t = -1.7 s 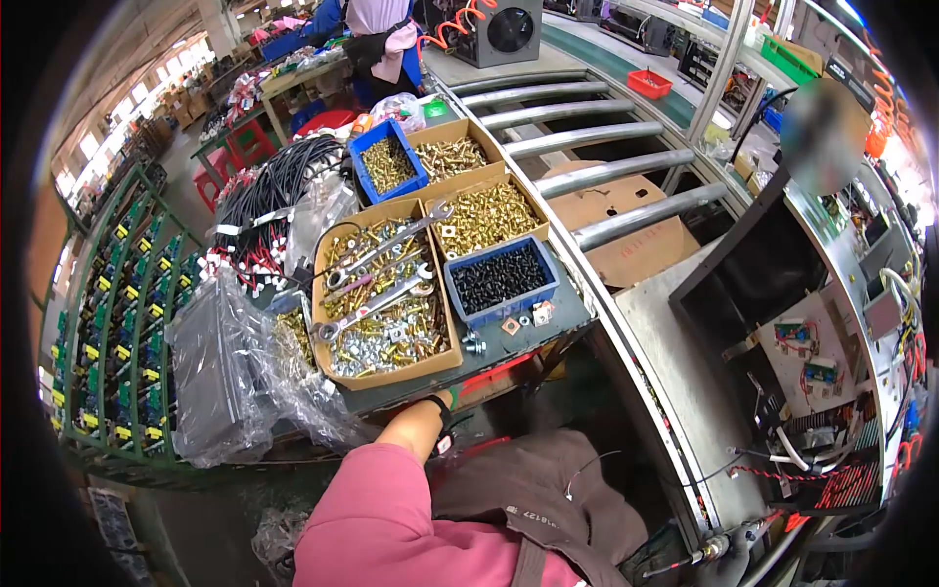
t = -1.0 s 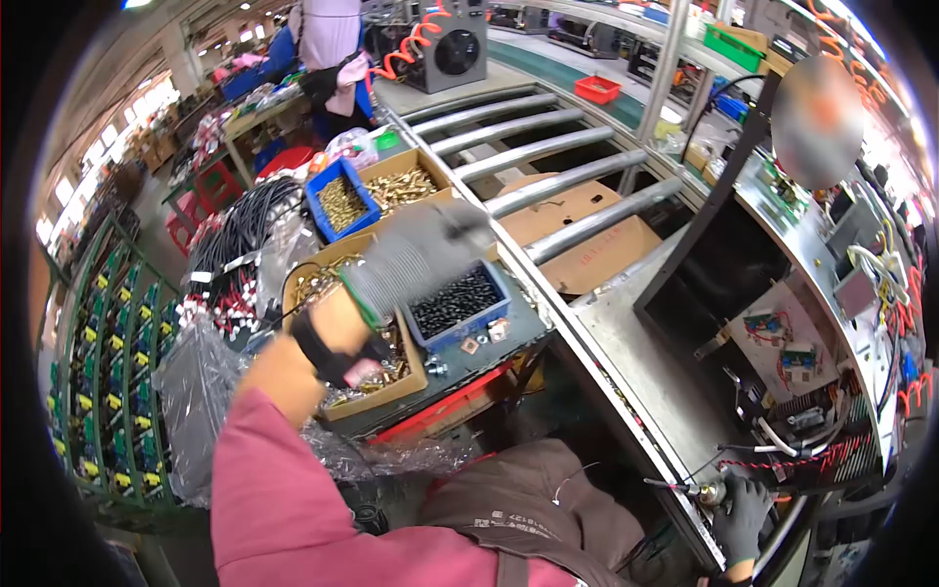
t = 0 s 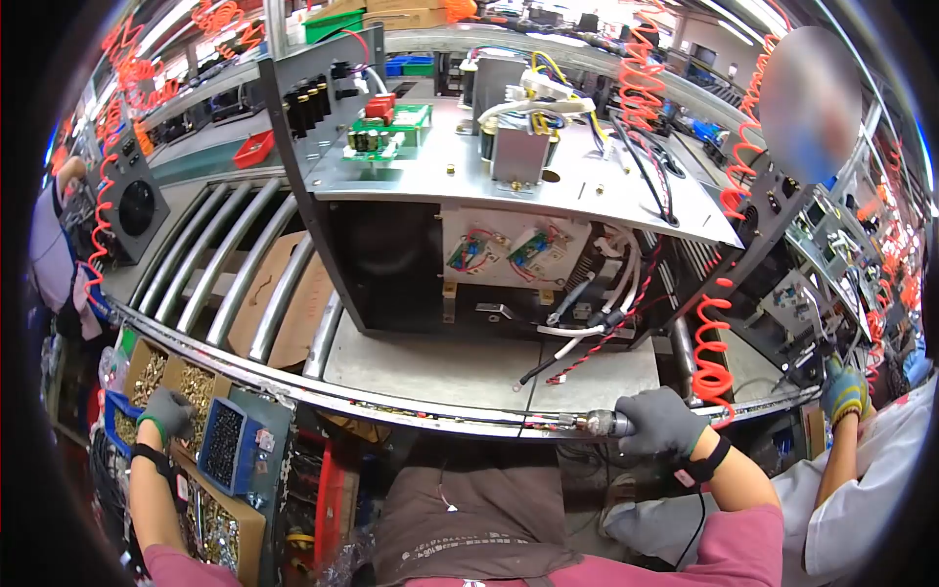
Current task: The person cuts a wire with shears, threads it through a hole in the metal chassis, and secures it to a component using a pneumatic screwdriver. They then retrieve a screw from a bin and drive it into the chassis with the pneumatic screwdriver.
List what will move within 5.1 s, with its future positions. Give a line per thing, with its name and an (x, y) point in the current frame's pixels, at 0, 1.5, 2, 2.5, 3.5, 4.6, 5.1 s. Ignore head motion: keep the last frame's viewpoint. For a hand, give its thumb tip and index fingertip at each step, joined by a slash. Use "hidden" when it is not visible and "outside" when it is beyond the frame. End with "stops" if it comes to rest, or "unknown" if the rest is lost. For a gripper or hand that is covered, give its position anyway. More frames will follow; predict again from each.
silver pneumatic screwdriver: (628, 424) hidden hidden (587, 401) (595, 402) (605, 395) (605, 395)

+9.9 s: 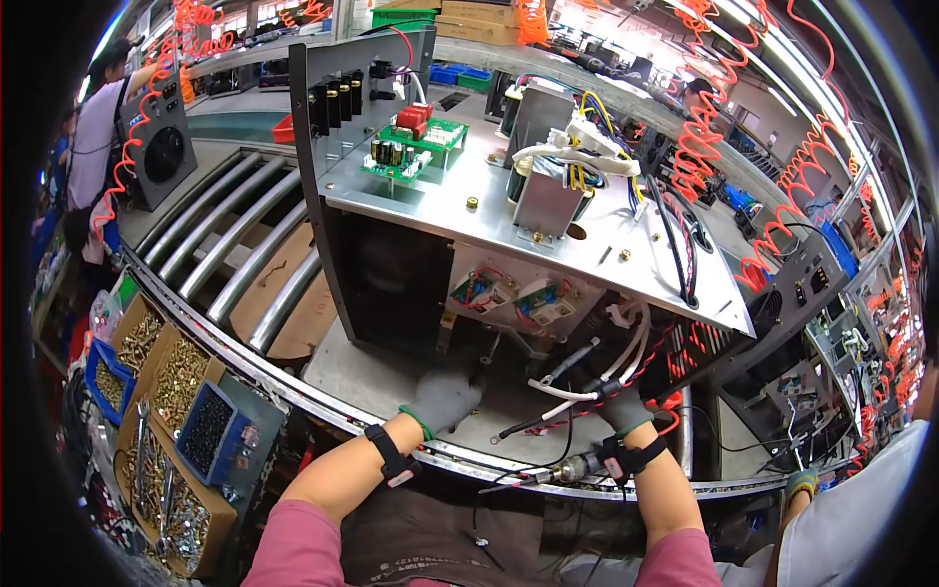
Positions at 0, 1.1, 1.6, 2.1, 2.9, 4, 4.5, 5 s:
silver pneumatic screwdriver: (584, 465) (584, 465) (592, 467) (626, 514) (540, 451) (534, 442) stops
left hand: (486, 376)/(471, 385) (500, 398)/(503, 403) (513, 373)/(521, 390) (516, 359)/(525, 378) (471, 380)/(463, 369) (497, 268)/(485, 298) (507, 292)/(488, 319) (525, 411)/(534, 423)
right hand: (581, 394)/(584, 384) (585, 387)/(581, 371) (591, 481)/(600, 449) (617, 534)/(623, 505) (519, 455)/(517, 434) (522, 459)/(515, 435) stops

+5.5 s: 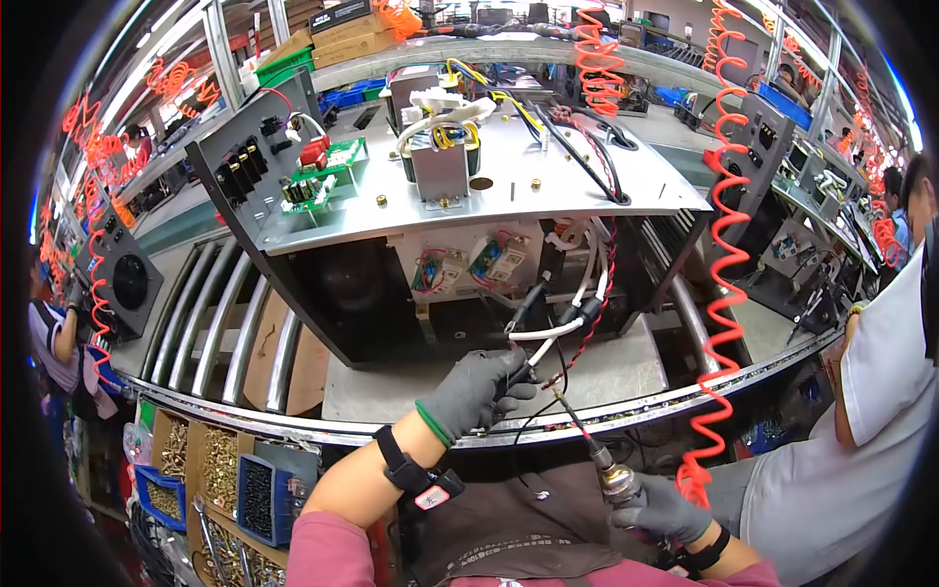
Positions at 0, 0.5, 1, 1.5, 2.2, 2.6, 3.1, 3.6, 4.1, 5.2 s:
silver pneumatic screwdriver: (629, 500) (516, 454) (509, 441) (489, 445) (477, 450) stops
left hand: (520, 345)/(533, 370) (526, 347)/(534, 360) (526, 344)/(534, 355) (527, 351)/(531, 367) (532, 349)/(537, 365) (535, 370)/(536, 371) (544, 371)/(546, 371) (551, 352)/(556, 366) (542, 347)/(541, 370) (538, 355)/(532, 375)
right hand: (609, 518)/(606, 494) (499, 432)/(500, 437) (494, 411)/(487, 410) (474, 403)/(466, 416) (468, 397)/(457, 417) (468, 406)/(458, 410) (468, 411)/(460, 422) stops

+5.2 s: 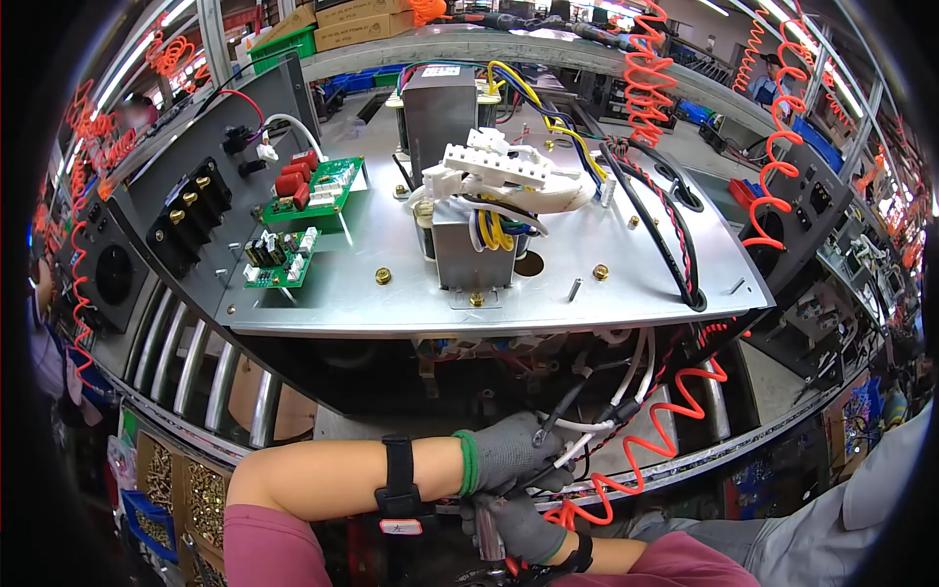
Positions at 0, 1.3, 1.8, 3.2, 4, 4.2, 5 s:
silver pneumatic screwdriver: (487, 528) (495, 523) (492, 514) (551, 523) (544, 513) (544, 514) (534, 510)
left hand: (561, 449)/(550, 464) (500, 487)/(497, 491) outside (477, 435)/(462, 432) (473, 377)/(480, 390) (473, 379)/(481, 395) (480, 371)/(492, 373)
right hand: (473, 492)/(461, 496) (481, 485)/(465, 483) (487, 470)/(467, 484) (534, 536)/(532, 517) (526, 523)/(524, 508) (527, 522)/(524, 506) (516, 510)/(513, 498)

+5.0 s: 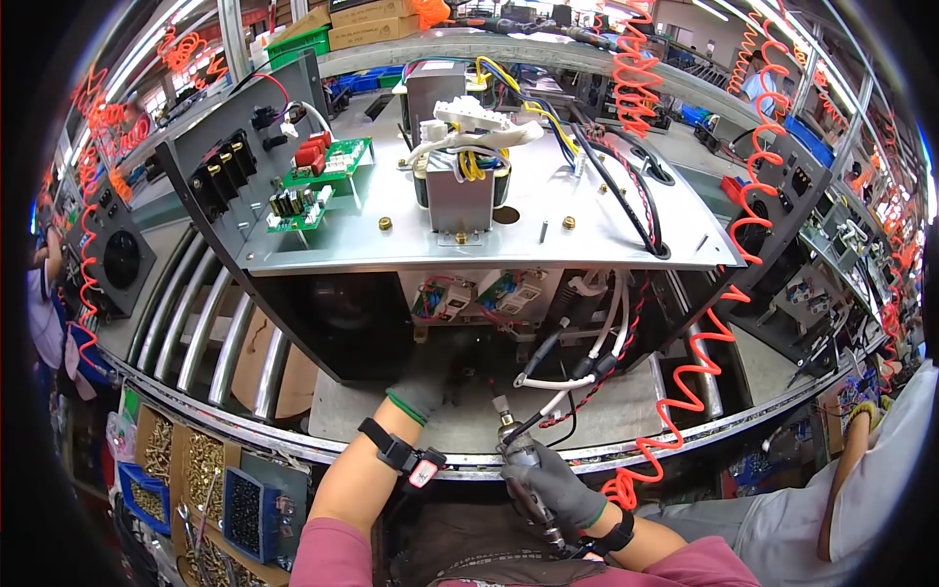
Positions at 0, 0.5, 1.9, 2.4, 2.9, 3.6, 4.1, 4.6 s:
silver pneumatic screwdriver: (525, 473) (521, 457) (499, 457) (490, 460) (484, 455) (566, 541) stops
white and black cable bundle: (590, 379) (590, 379) (590, 379) (590, 379) (590, 379) (592, 378) (581, 376) (562, 370)
left hand: (474, 336)/(486, 341) (481, 332)/(491, 338) (460, 363)/(460, 344) (462, 368)/(464, 349) (470, 367)/(475, 347) (567, 364)/(554, 342) (555, 374)/(545, 359) (555, 400)/(543, 361)
right hand: (507, 470)/(505, 462) (503, 450)/(505, 449) (489, 443)/(471, 446) (471, 441)/(463, 444) (466, 438)/(467, 452) (558, 541)/(550, 512) (597, 287)/(603, 299) (587, 371)/(588, 350)

